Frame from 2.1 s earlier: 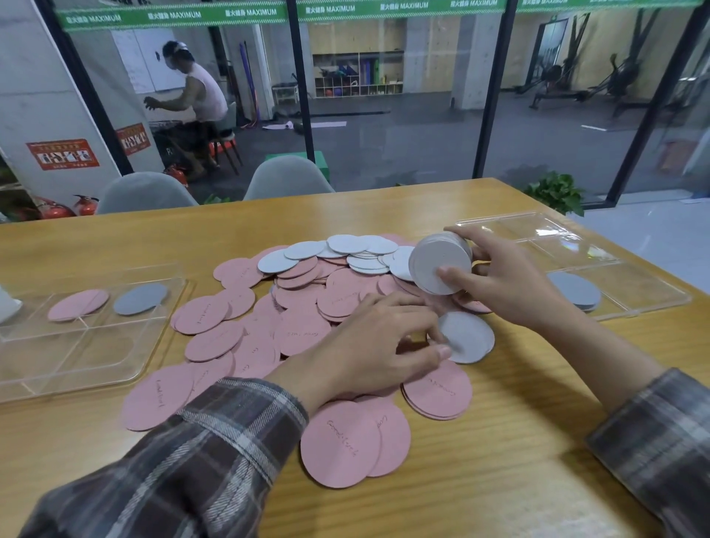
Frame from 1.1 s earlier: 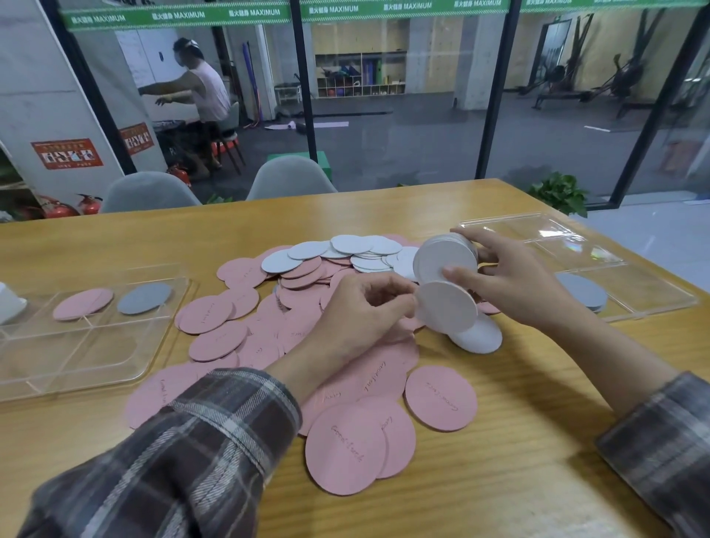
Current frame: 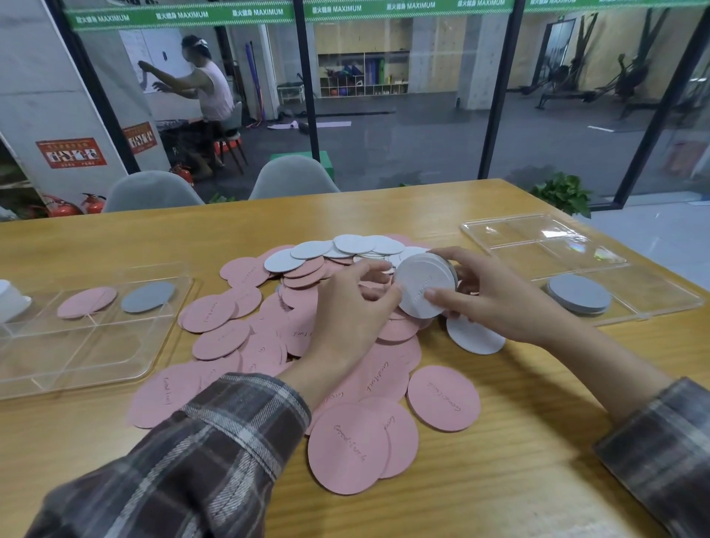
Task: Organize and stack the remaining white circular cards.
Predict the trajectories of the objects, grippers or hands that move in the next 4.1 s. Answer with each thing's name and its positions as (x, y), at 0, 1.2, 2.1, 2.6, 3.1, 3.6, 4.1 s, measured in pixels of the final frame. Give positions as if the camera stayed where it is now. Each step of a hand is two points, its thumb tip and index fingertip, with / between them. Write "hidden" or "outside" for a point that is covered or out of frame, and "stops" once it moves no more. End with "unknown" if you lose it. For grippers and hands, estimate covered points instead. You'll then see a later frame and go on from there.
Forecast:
stack of white circular cards: (426, 284) (444, 266) (427, 285) (416, 281) (414, 278) (409, 277) (297, 270)
white circular card: (477, 334) (454, 341) (423, 289) hidden hidden hidden hidden
left hand: (399, 285)/(398, 270) (440, 345)/(451, 309) (405, 282)/(396, 271) (401, 282)/(387, 244) (394, 279)/(383, 247) (385, 277)/(385, 282) (272, 264)/(275, 259)
right hand: (429, 291)/(424, 256) (450, 268)/(447, 241) (429, 300)/(419, 256) (420, 296)/(420, 252) (418, 289)/(421, 242) (416, 289)/(415, 259) (313, 266)/(310, 256)

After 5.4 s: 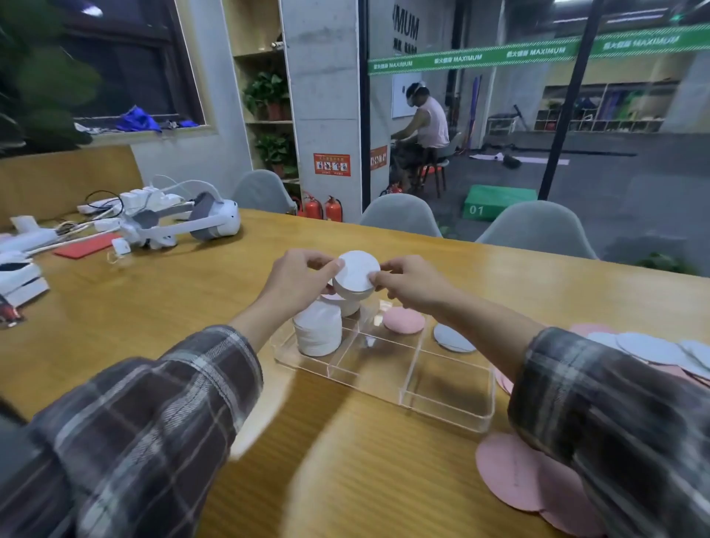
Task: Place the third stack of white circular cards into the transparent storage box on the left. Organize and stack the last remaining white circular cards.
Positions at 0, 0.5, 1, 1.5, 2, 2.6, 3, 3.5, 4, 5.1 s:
stack of white circular cards: (356, 274) (337, 279) stops
small stack of white circular cards: hidden hidden hidden hidden hidden hidden (679, 393) (708, 425) outside outside
left hand: (340, 259)/(340, 264) (321, 254)/(311, 287) (319, 252)/(316, 286) (331, 252)/(327, 250) (517, 309)/(514, 298) (660, 376)/(639, 345) (683, 411)/(681, 395) outside/(702, 388) outside outside
right hand: (370, 272)/(372, 276) (352, 269)/(358, 289) (343, 301)/(351, 289) (362, 289)/(374, 262) (526, 321)/(529, 298) outside outside outside outside outside

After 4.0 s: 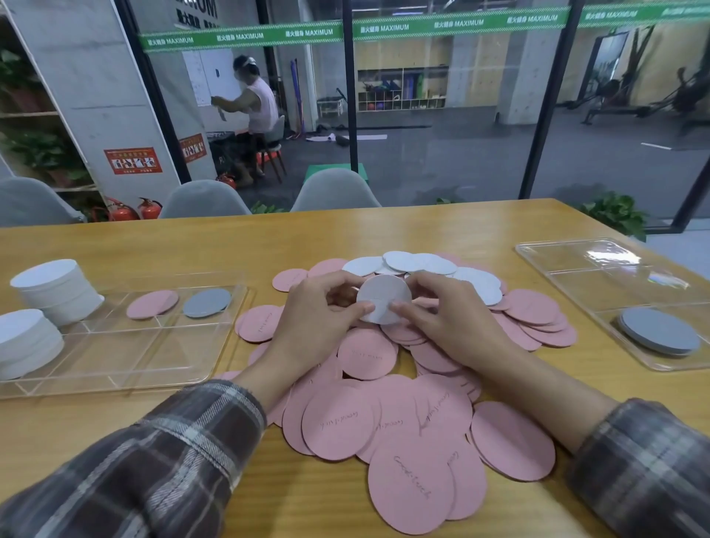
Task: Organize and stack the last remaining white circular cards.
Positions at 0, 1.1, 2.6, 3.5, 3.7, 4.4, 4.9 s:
small stack of white circular cards: (384, 300) (423, 292) (441, 284) (454, 286) (464, 284) (476, 279) (462, 284)
white circular card: hidden hidden hidden hidden hidden (402, 275) (401, 297)
left hand: (367, 304)/(369, 287) (380, 298)/(377, 286) (366, 279)/(365, 259) (386, 279)/(390, 267) (395, 273)/(394, 258) (415, 280)/(402, 261) (406, 309)/(403, 275)
right hand: (393, 303)/(398, 298) (440, 276)/(426, 285) (453, 277)/(448, 272) (469, 278)/(462, 272) (477, 277)/(471, 272) (493, 273)/(485, 271) (476, 277)/(468, 270)

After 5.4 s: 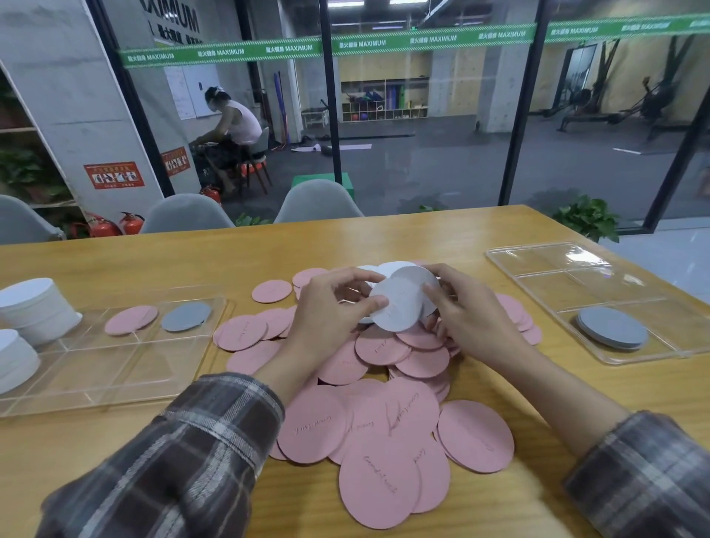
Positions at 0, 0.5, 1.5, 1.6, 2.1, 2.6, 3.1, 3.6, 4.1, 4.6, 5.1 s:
small stack of white circular cards: (415, 291) (413, 294) (413, 297) (409, 299) (405, 306) (427, 296) (434, 295) (435, 296) (429, 290) (415, 300) (435, 294)
white circular card: hidden (366, 306) (389, 308) (392, 311) (399, 308) hidden hidden hidden hidden hidden hidden
white circular card: hidden hidden hidden hidden hidden hidden (391, 292) (387, 298) (392, 300) (410, 301) hidden
left hand: (383, 301)/(382, 283) (370, 295)/(363, 281) (382, 298)/(372, 284) (386, 303)/(373, 291) (387, 296)/(382, 285) (385, 307)/(384, 290) (386, 309)/(370, 314) (387, 307)/(378, 278) (374, 297)/(373, 282) (388, 290)/(387, 282) (383, 307)/(377, 290)
right hand: (431, 280)/(414, 275) (422, 288)/(414, 275) (425, 288)/(407, 280) (424, 287)/(404, 281) (404, 299)/(393, 280) (432, 287)/(426, 274) (440, 285)/(435, 275) (443, 286)/(438, 270) (438, 279)/(424, 265) (418, 294)/(409, 280) (442, 283)/(434, 271)

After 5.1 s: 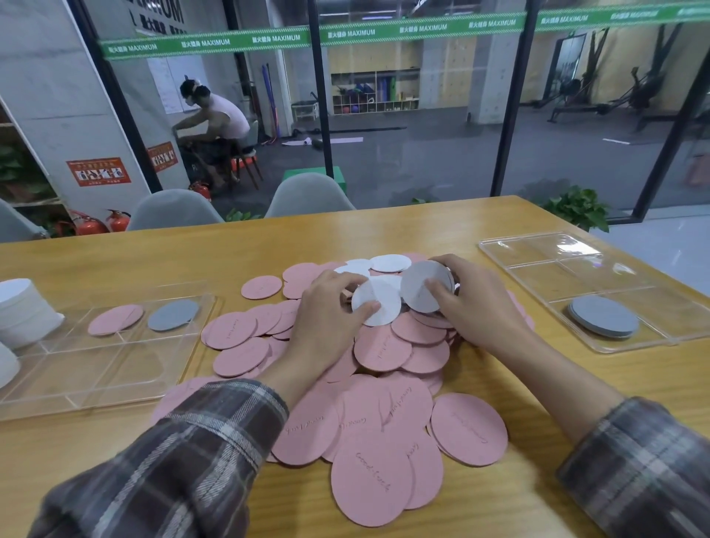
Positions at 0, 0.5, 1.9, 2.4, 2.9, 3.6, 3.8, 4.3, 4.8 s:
small stack of white circular cards: (427, 286) (405, 293) (429, 282) (428, 280) (400, 293) (427, 282) (428, 282) (428, 279) (405, 294)
white circular card: (376, 302) (393, 293) hidden hidden hidden hidden hidden hidden hidden
white circular card: hidden hidden (378, 297) (382, 292) (395, 293) hidden hidden hidden hidden
left hand: (375, 301)/(368, 283) (378, 291)/(374, 277) (380, 313)/(373, 289) (367, 287)/(361, 277) (377, 289)/(373, 275) (381, 304)/(371, 305) (384, 310)/(375, 295) (379, 307)/(372, 269) (385, 295)/(369, 287)
right hand: (433, 275)/(426, 264) (421, 277)/(399, 271) (436, 275)/(431, 261) (437, 271)/(425, 255) (404, 283)/(393, 273) (432, 276)/(426, 261) (433, 277)/(427, 261) (436, 272)/(426, 252) (422, 275)/(400, 264)

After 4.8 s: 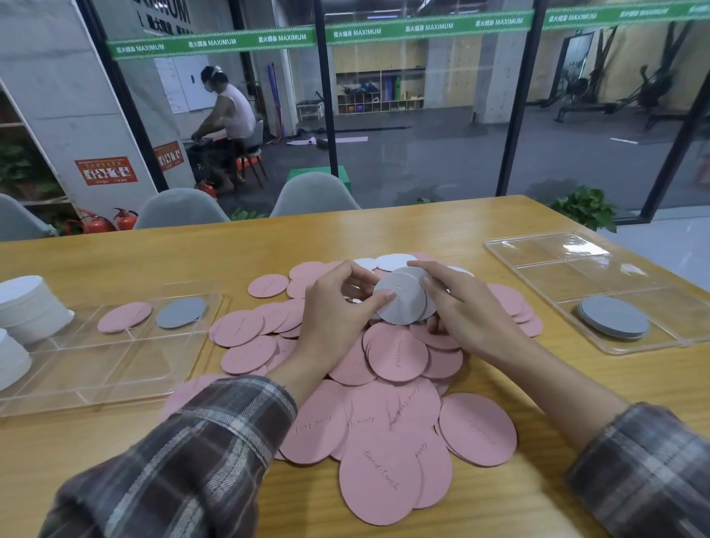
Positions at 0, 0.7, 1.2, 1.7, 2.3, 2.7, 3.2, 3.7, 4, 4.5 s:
small stack of white circular cards: (413, 293) (428, 280) (432, 285) (427, 281) (408, 290) (439, 276) (440, 280) (438, 280) (435, 277) (421, 286)
white circular card: hidden (377, 302) (377, 304) (387, 298) (404, 291) hidden hidden hidden hidden hidden
white circular card: hidden (402, 296) (402, 296) (402, 296) (401, 296) (401, 295) (393, 299) (387, 298) (390, 292) (405, 289)
left hand: (393, 294)/(377, 286) (382, 298)/(370, 280) (388, 307)/(377, 282) (386, 290)/(375, 283) (390, 286)/(385, 270) (398, 305)/(408, 304) (400, 318)/(391, 287) (380, 306)/(381, 272) (372, 282)/(376, 278) (387, 289)/(378, 283)
right hand: (430, 274)/(407, 263) (435, 271)/(431, 252) (440, 280)/(436, 262) (432, 272)/(421, 256) (411, 286)/(403, 264) (446, 271)/(442, 249) (451, 275)/(444, 253) (447, 274)/(440, 256) (444, 272)/(434, 255) (432, 267)/(408, 264)

